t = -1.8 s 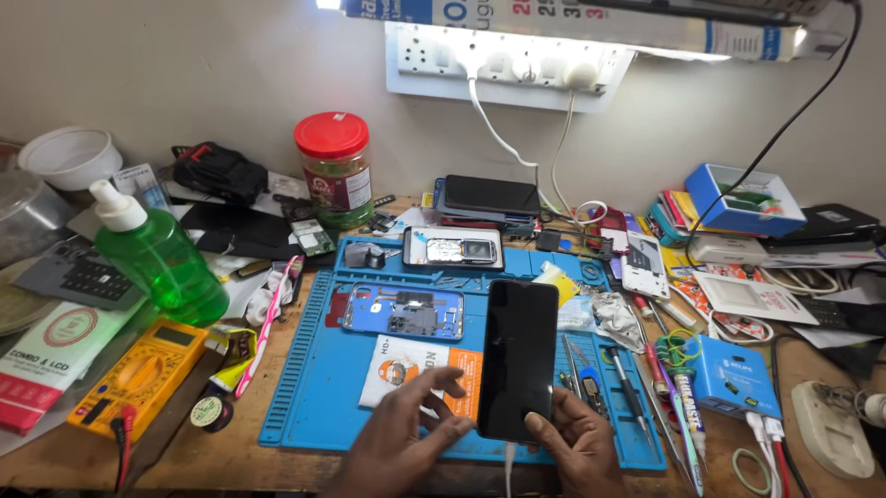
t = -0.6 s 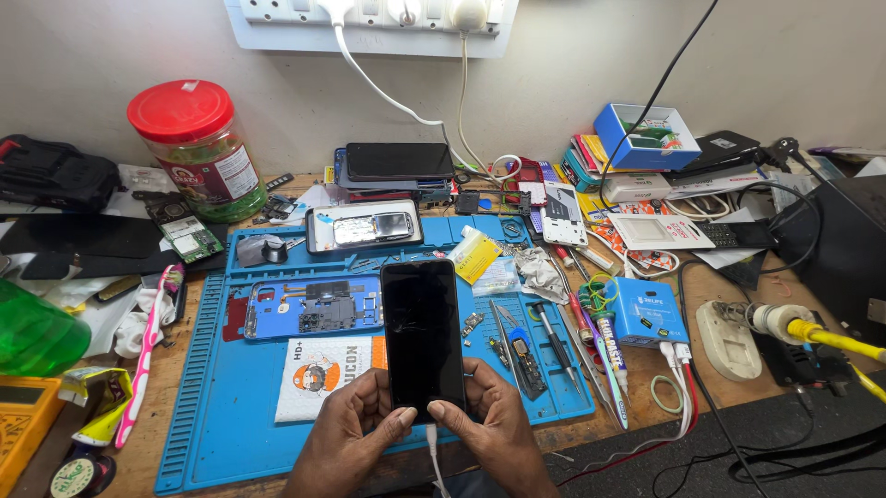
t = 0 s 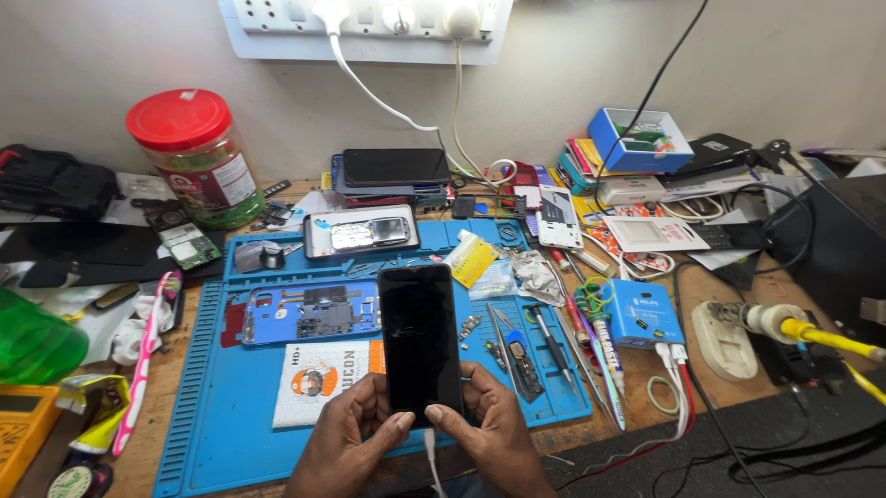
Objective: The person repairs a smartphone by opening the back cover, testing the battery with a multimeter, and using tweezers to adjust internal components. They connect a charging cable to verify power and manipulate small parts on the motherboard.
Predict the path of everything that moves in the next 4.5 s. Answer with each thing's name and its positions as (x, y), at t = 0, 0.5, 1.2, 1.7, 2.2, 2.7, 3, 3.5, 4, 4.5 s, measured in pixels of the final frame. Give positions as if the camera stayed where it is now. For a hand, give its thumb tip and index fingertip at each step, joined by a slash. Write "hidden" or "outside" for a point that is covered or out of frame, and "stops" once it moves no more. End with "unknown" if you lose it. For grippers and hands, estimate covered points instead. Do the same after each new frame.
white charging cable: (432, 461) (422, 437) stops
left hand: (408, 419)/(412, 394) (392, 406)/(386, 379) (391, 406)/(385, 381) (390, 408)/(385, 385) (388, 407)/(381, 378) (389, 406)/(381, 377) (390, 406)/(385, 382) (391, 409)/(386, 379) (390, 407)/(383, 383) (394, 408)/(391, 383)

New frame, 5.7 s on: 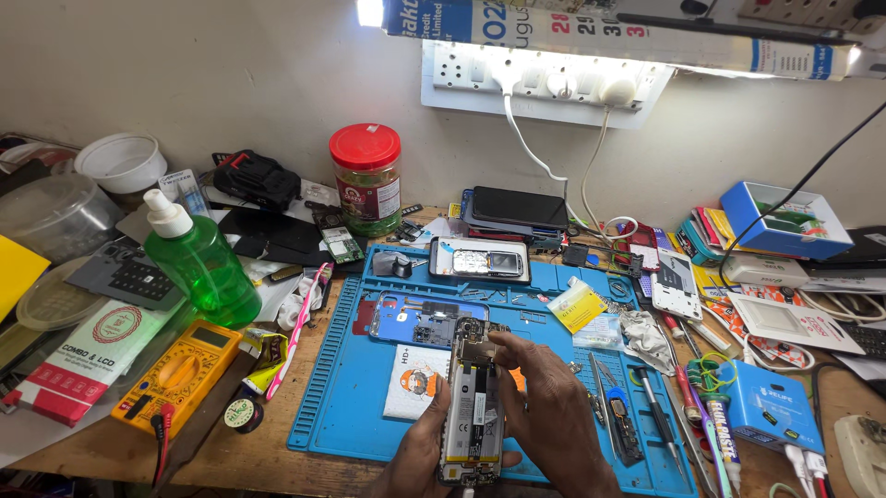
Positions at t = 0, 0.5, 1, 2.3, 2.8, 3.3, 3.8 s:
right hand: (499, 374)/(496, 335) (498, 380)/(503, 331) (501, 380)/(499, 331) (509, 390)/(513, 361) (505, 394)/(501, 359) (515, 398)/(518, 351) (508, 401)/(509, 349)

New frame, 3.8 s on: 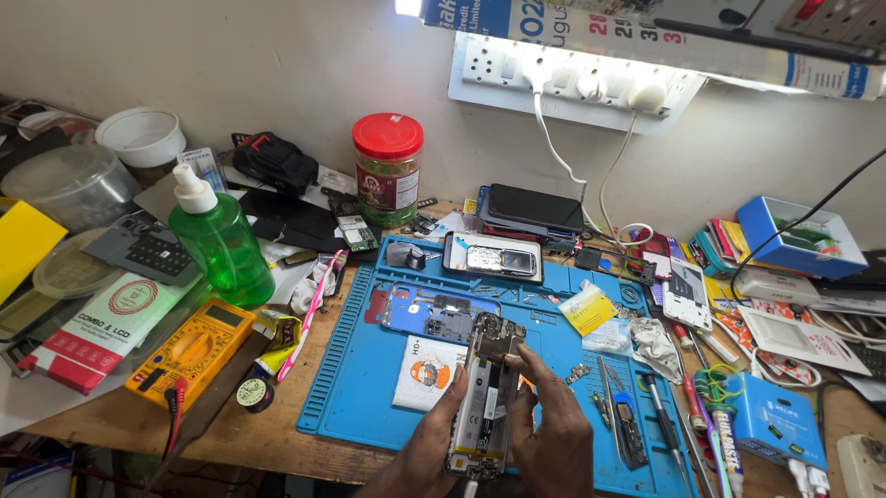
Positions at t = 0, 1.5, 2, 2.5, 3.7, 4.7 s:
black smartphone with exposed back: (486, 396) (517, 405) (537, 385) (534, 368) (527, 364) (558, 406)
white charging cable: (471, 490) outside outside (507, 485) (512, 471) outside
left hand: (455, 375)/(501, 373) (505, 414)/(487, 342) (513, 435)/(514, 428) (500, 430)/(498, 403) (488, 418)/(479, 369) (468, 460)/(468, 410)
right hand: (519, 397)/(523, 346) (519, 447)/(540, 406) (547, 429)/(552, 394) (529, 432)/(526, 413) (529, 441)/(537, 416) (600, 447)/(589, 410)

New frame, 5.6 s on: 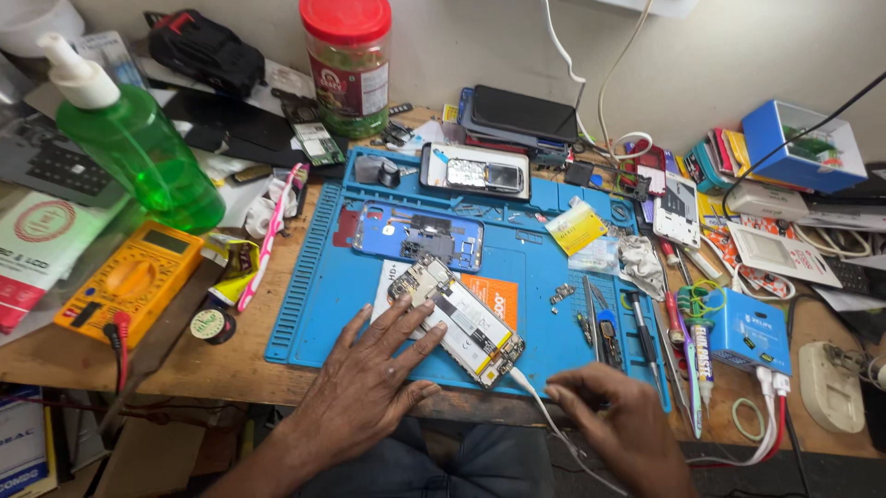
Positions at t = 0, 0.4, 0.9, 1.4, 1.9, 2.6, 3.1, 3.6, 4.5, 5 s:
black smartphone with exposed back: (458, 321) (437, 324) (439, 337) (416, 329) (439, 334) stops
yellow digital multimeter: (131, 281) (131, 281) (131, 281) (131, 281) (131, 281) (146, 276) (147, 331) (304, 319) (300, 323) (287, 325)
red multimeter probe with lead: hidden hidden hidden hidden hidden hidden hidden (106, 412) (309, 439) (272, 462)
left hand: (434, 387)/(440, 325) (448, 397)/(450, 332) (459, 407)/(459, 337) (456, 384)/(470, 344) (465, 410)/(463, 339) (135, 330)/(96, 285) (170, 407)/(75, 345) (326, 416)/(274, 352) (286, 467)/(280, 427) (226, 474)/(229, 454)
right hand: (553, 386)/(553, 372) (506, 338)/(493, 306) (450, 293)/(413, 261) (448, 295)/(407, 260) (443, 286)/(440, 259) (510, 285)/(515, 258) (458, 335)/(455, 311) (319, 328)/(330, 304) (317, 321)/(320, 305) (310, 318)/(318, 302)

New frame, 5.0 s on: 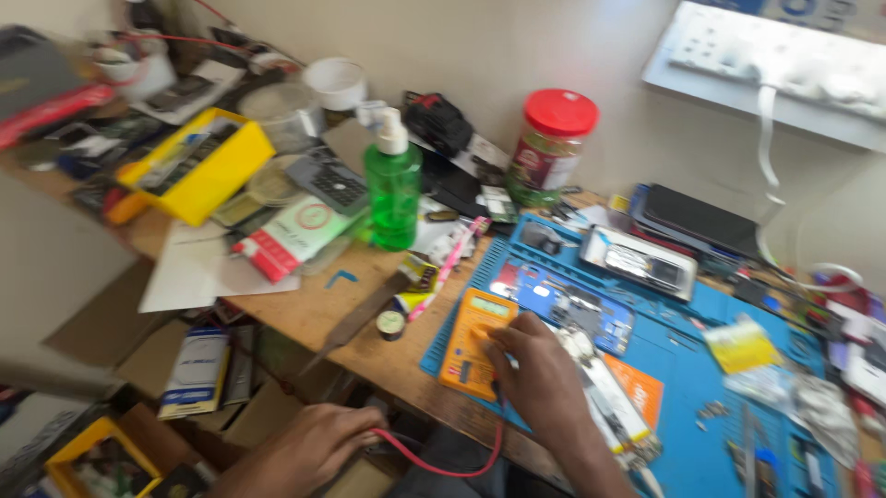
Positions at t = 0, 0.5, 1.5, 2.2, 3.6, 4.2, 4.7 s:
yellow digital multimeter: (478, 343) (485, 323) stops
red multimeter probe with lead: (408, 454) (396, 444) (647, 495) (728, 394) (627, 357) (628, 359) (630, 364)
black multimeter probe with lead: hidden hidden hidden (539, 355) (553, 345) (555, 346) (568, 350)
left hand: (366, 447)/(371, 432) (317, 380)/(326, 371) (562, 431)/(575, 412) (566, 360)/(572, 349) (569, 356)/(574, 344) (572, 359)/(576, 345) (581, 357)/(584, 350)
right hand: (485, 345)/(491, 335) (525, 484)/(512, 462) (659, 480)/(659, 449) (706, 404)/(706, 386) (598, 363)/(598, 355) (602, 365)/(603, 358) (608, 370)/(610, 361)

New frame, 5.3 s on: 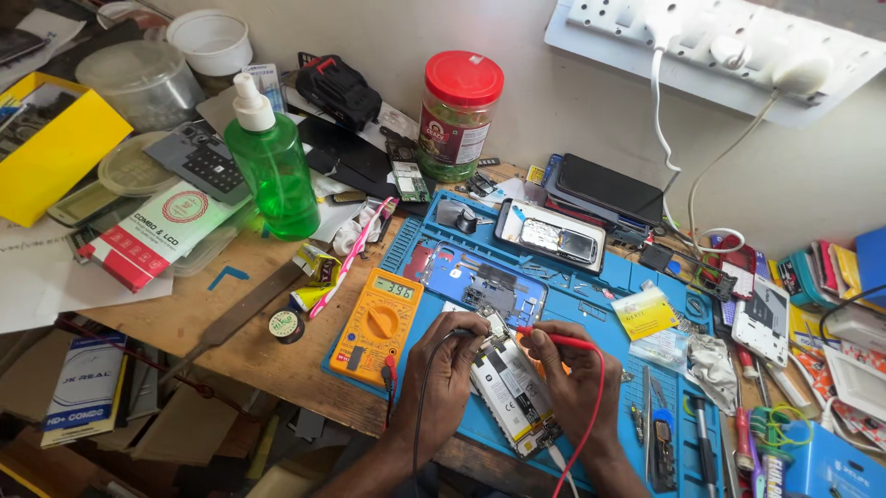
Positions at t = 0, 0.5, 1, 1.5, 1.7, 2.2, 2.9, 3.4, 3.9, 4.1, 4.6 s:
black multimeter probe with lead: (460, 333) (467, 331) (472, 330) (476, 331) (476, 332) (477, 331) (487, 336) stops
left hand: (480, 341)/(483, 331) (484, 338)/(485, 328) (489, 339)/(490, 329) (492, 341)/(493, 331) (491, 342)/(494, 331) (492, 336)/(494, 327) (500, 338)/(499, 326) stops

